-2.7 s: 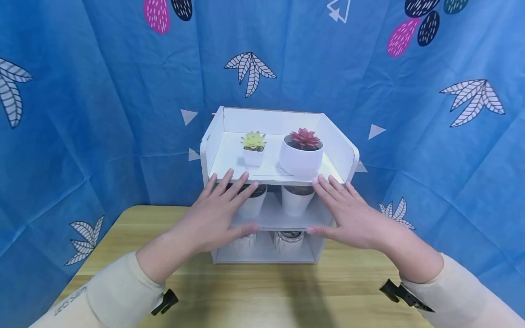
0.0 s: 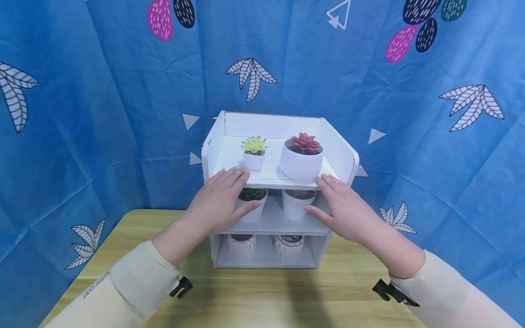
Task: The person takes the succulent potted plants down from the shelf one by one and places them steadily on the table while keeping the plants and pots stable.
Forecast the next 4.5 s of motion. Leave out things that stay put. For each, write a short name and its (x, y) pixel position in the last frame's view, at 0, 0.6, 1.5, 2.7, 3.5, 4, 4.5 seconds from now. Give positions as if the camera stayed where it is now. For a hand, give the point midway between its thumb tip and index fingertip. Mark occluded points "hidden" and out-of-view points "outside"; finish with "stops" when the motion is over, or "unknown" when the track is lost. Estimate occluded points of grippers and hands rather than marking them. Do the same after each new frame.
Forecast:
right hand: (310, 194) (309, 191) (315, 173) (310, 157) (305, 152) (303, 149) (301, 150)

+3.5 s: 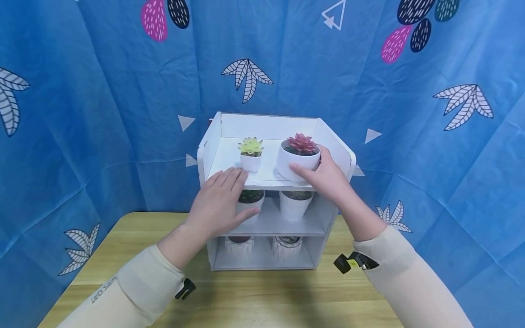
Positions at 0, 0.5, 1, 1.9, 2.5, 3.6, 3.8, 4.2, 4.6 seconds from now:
red succulent in round white pot: (299, 160) (298, 159) (299, 161) (301, 164) (305, 166) (311, 175) (314, 177) (320, 180) (329, 184)
right hand: (302, 153) (299, 150) (298, 151) (301, 155) (305, 158) (312, 165) (314, 167) (318, 171) (330, 175)

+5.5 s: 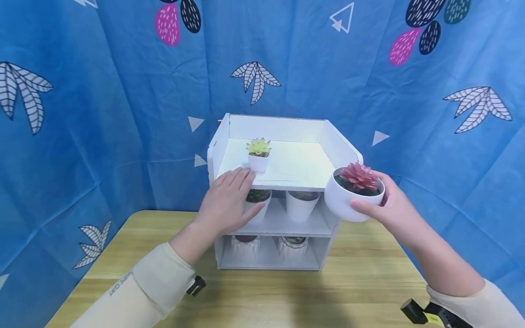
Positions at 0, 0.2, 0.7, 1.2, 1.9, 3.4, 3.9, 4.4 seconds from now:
red succulent in round white pot: (354, 194) (359, 195) (367, 197) (374, 200) (376, 206) (366, 223) (363, 231) (357, 236)
right hand: (357, 185) (361, 186) (371, 188) (378, 193) (381, 199) (368, 220) (364, 228) (358, 231)

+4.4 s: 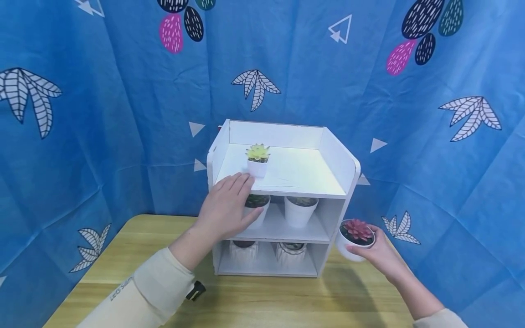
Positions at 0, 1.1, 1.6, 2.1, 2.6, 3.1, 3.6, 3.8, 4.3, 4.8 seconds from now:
red succulent in round white pot: (355, 241) (345, 249) (343, 252) (340, 255) stops
right hand: (356, 236) (345, 245) (340, 249) (339, 252) (338, 254) stops

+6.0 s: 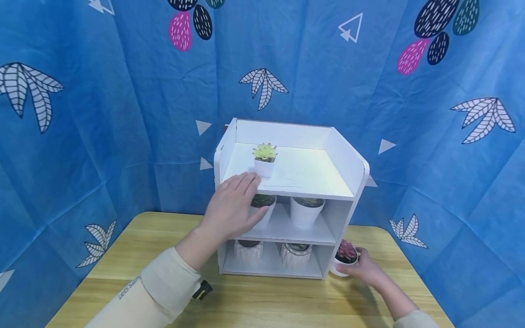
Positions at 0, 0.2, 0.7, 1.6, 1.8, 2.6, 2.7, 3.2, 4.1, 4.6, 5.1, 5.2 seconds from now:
right hand: (345, 257) (347, 257) (351, 256) (354, 246) (355, 244) (357, 235) (357, 234) (354, 227) (347, 213) (341, 203) (330, 193) (328, 191)

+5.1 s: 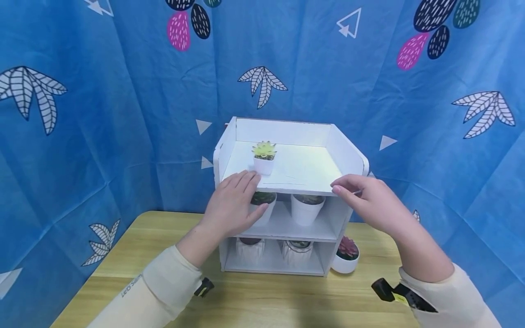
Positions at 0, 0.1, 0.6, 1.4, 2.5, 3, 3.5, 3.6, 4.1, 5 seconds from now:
right hand: (329, 190) (327, 188) (321, 177) (313, 180) (306, 188) stops

